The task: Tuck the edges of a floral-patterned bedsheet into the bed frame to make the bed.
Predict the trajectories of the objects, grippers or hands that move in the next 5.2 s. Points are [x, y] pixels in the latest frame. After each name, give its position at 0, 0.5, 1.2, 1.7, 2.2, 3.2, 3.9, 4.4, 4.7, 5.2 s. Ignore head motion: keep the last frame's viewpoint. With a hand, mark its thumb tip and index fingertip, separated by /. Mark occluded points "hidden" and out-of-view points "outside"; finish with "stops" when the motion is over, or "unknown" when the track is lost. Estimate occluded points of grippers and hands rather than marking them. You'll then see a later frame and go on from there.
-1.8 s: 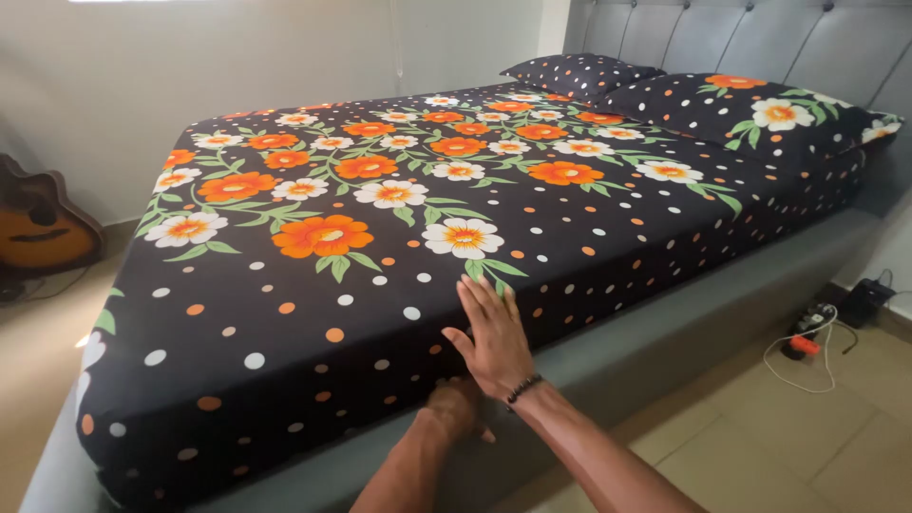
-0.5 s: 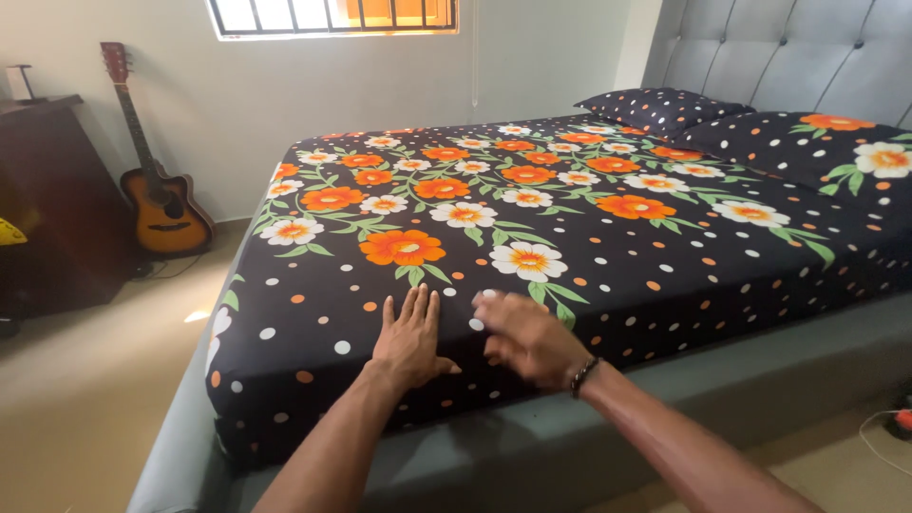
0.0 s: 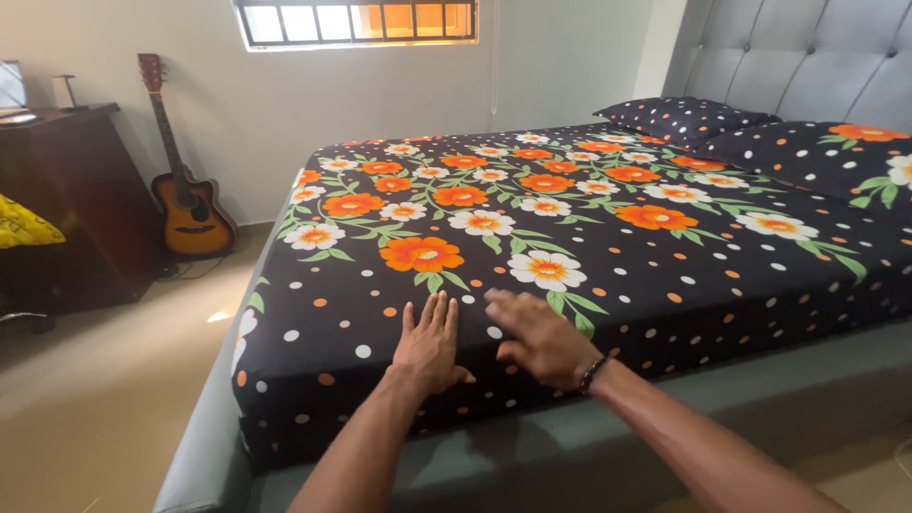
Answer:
black floral bedsheet: [527, 265] [531, 262] [528, 258] [530, 255] [529, 262] [488, 252] [464, 239] [461, 241] [487, 237] [534, 244]
left hand: [469, 381]/[451, 299] [471, 382]/[453, 300] [471, 379]/[456, 299] [474, 381]/[459, 300] [496, 371]/[475, 296] [532, 364]/[515, 289] [532, 361]/[523, 288] [544, 354]/[526, 284] [560, 351]/[545, 289] [552, 309]/[527, 278]
right hand: [498, 354]/[491, 308] [500, 399]/[475, 340] [488, 316]/[495, 282] [482, 320]/[490, 285] [483, 311]/[504, 280] [505, 289]/[523, 274] [566, 291]/[634, 296] [569, 295]/[638, 303] [501, 254]/[505, 250] [565, 263]/[584, 269]

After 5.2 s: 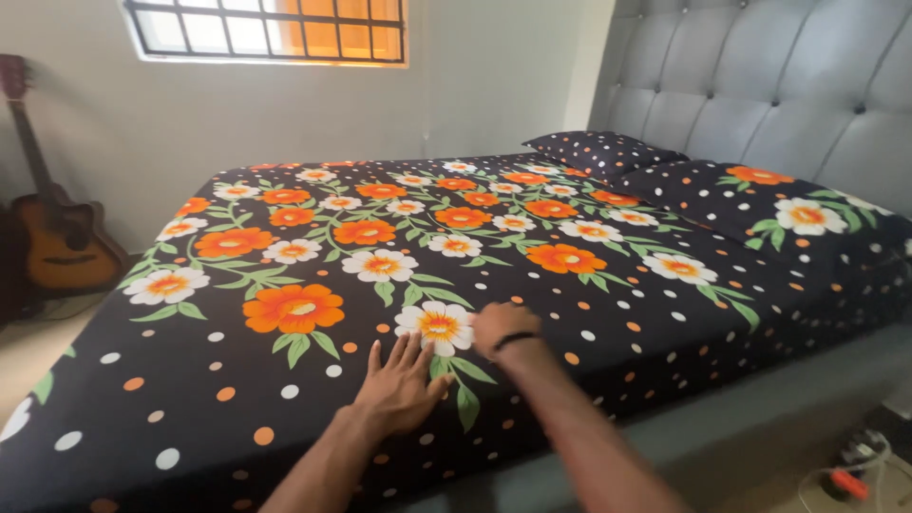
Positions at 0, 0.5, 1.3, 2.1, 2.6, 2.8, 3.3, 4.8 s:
black floral bedsheet: [435, 299] [441, 299] [466, 301] [477, 304] [481, 306] [485, 307] [489, 303] [447, 316]
left hand: [450, 379]/[428, 339] [479, 367]/[439, 332] [480, 364]/[450, 331] [485, 364]/[455, 332] [484, 367]/[455, 334] [483, 366]/[453, 335] [505, 381]/[472, 341] [510, 505]/[496, 477]
right hand: [471, 318]/[494, 322] [490, 300]/[499, 279] [513, 356]/[488, 336] [512, 346]/[502, 338] [504, 339]/[506, 340] [506, 333]/[507, 339] [502, 371]/[488, 343] [509, 484]/[513, 486]

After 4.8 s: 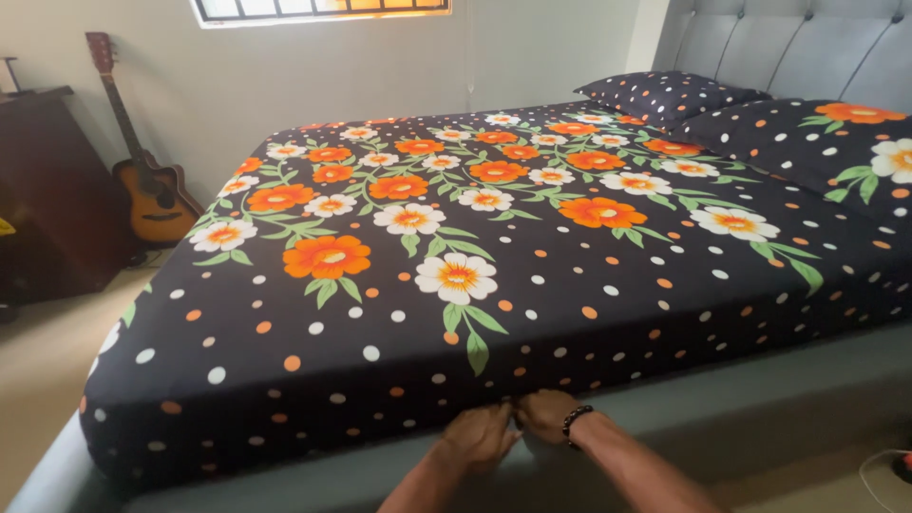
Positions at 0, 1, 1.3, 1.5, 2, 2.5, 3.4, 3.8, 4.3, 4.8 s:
black floral bedsheet: [470, 259] [453, 265] [447, 269] [448, 265] [451, 259] [451, 256] [504, 246] [562, 246] [566, 248] [577, 248]
left hand: [517, 434]/[508, 410] [526, 434]/[525, 419] [551, 416]/[553, 387] [563, 433]/[558, 387] [586, 447]/[564, 387] [581, 439]/[565, 388] [590, 406]/[573, 390] [598, 347]/[578, 347] [567, 357]/[542, 289] [580, 337]/[570, 298]
right hand: [519, 417]/[524, 421] [566, 409]/[557, 388] [580, 391]/[567, 372] [585, 419]/[572, 394] [580, 440]/[561, 387] [580, 442]/[561, 387] [613, 364]/[602, 357] [602, 323]/[600, 305] [608, 309]/[610, 308] [603, 318]/[603, 313]

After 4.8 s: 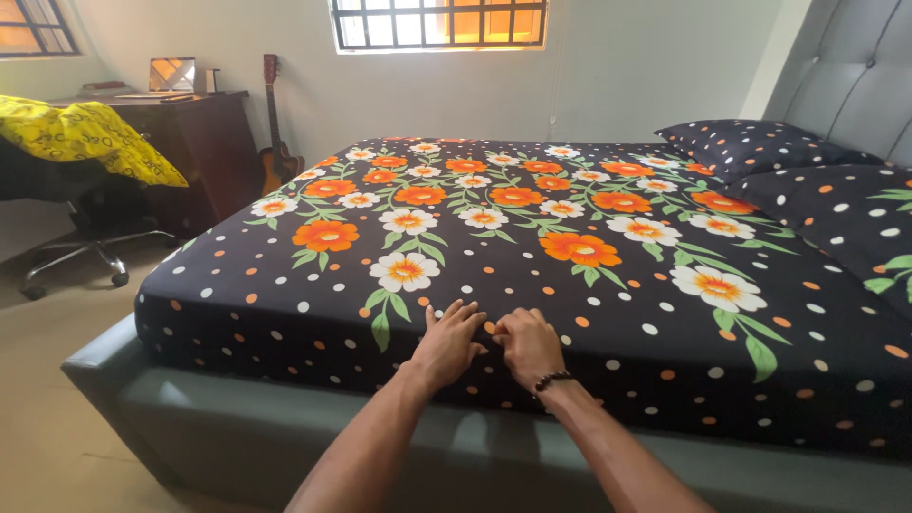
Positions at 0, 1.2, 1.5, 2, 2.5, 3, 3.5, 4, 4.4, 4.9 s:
black floral bedsheet: [492, 268] [466, 272] [461, 273] [458, 278] [460, 278] [462, 280] [469, 273] [450, 264] [450, 262] [484, 270]
left hand: [479, 351]/[482, 314] [498, 353]/[500, 337] [503, 363]/[508, 327] [508, 351]/[513, 330] [524, 348]/[534, 340] [554, 372]/[549, 349] [564, 367]/[560, 334] [570, 360]/[566, 333] [575, 351]/[575, 348] [635, 376]/[619, 336]
right hand: [496, 337]/[499, 333] [520, 339]/[516, 338] [527, 346]/[527, 343] [558, 355]/[552, 345] [556, 349]/[554, 347] [580, 346]/[577, 343] [615, 352]/[613, 331] [634, 362]/[622, 351] [628, 354]/[626, 351] [674, 357]/[675, 342]

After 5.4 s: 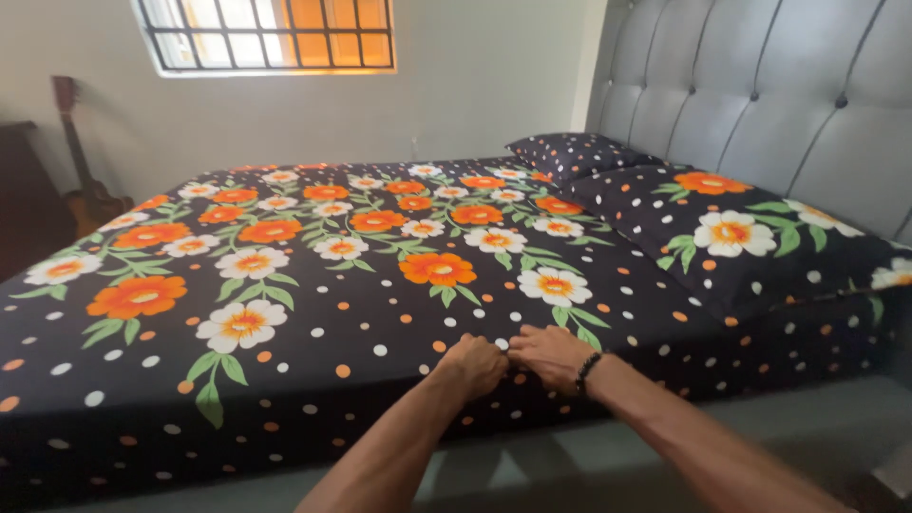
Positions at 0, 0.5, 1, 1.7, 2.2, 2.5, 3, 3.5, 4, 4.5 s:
black floral bedsheet: [370, 311] [388, 314] [398, 314] [417, 312] [414, 309] [422, 308] [418, 303] [428, 299] [433, 298] [437, 300]
left hand: [498, 375]/[487, 375] [537, 376]/[529, 364] [545, 376]/[539, 367] [576, 361]/[577, 357] [597, 356]/[592, 349] [603, 356]/[612, 351] [606, 365]/[590, 342] [616, 371]/[598, 346] [636, 361]/[618, 341] [652, 376]/[636, 343]
right hand: [533, 374]/[524, 366] [567, 369]/[560, 361] [575, 367]/[566, 351] [605, 358]/[594, 352] [624, 371]/[618, 341] [621, 372]/[617, 348] [624, 361]/[617, 350] [666, 344]/[656, 329] [663, 356]/[666, 351] [690, 336]/[670, 321]

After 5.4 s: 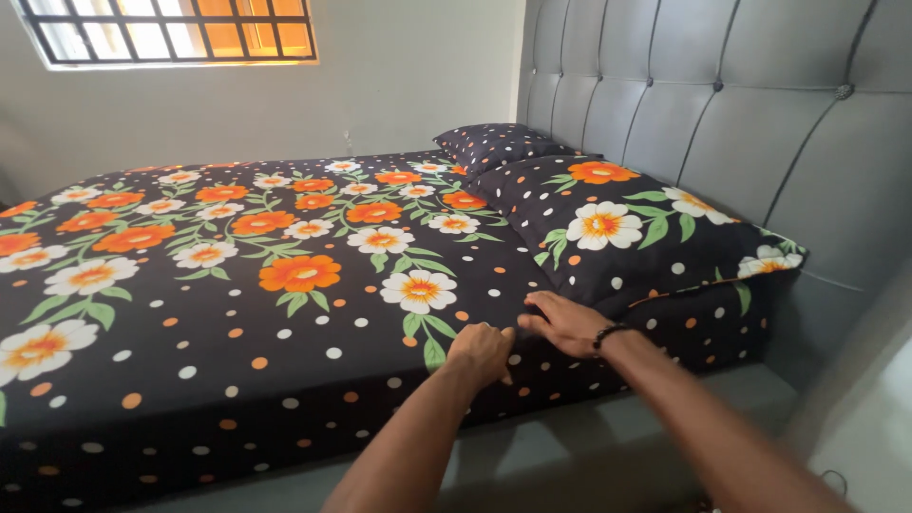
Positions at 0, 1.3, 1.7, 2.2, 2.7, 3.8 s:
black floral bedsheet: [292, 313] [300, 314] [297, 308] [300, 303] [304, 302] [306, 297]
left hand: [510, 383]/[497, 346] [499, 370]/[505, 327] [480, 392]/[501, 321] [474, 393]/[495, 326] [478, 398]/[501, 325] [474, 453]/[497, 423]
right hand: [522, 328]/[533, 306] [524, 350]/[564, 357] [523, 363]/[560, 372] [553, 359]/[576, 379] [538, 375]/[571, 361] [532, 427]/[533, 421]

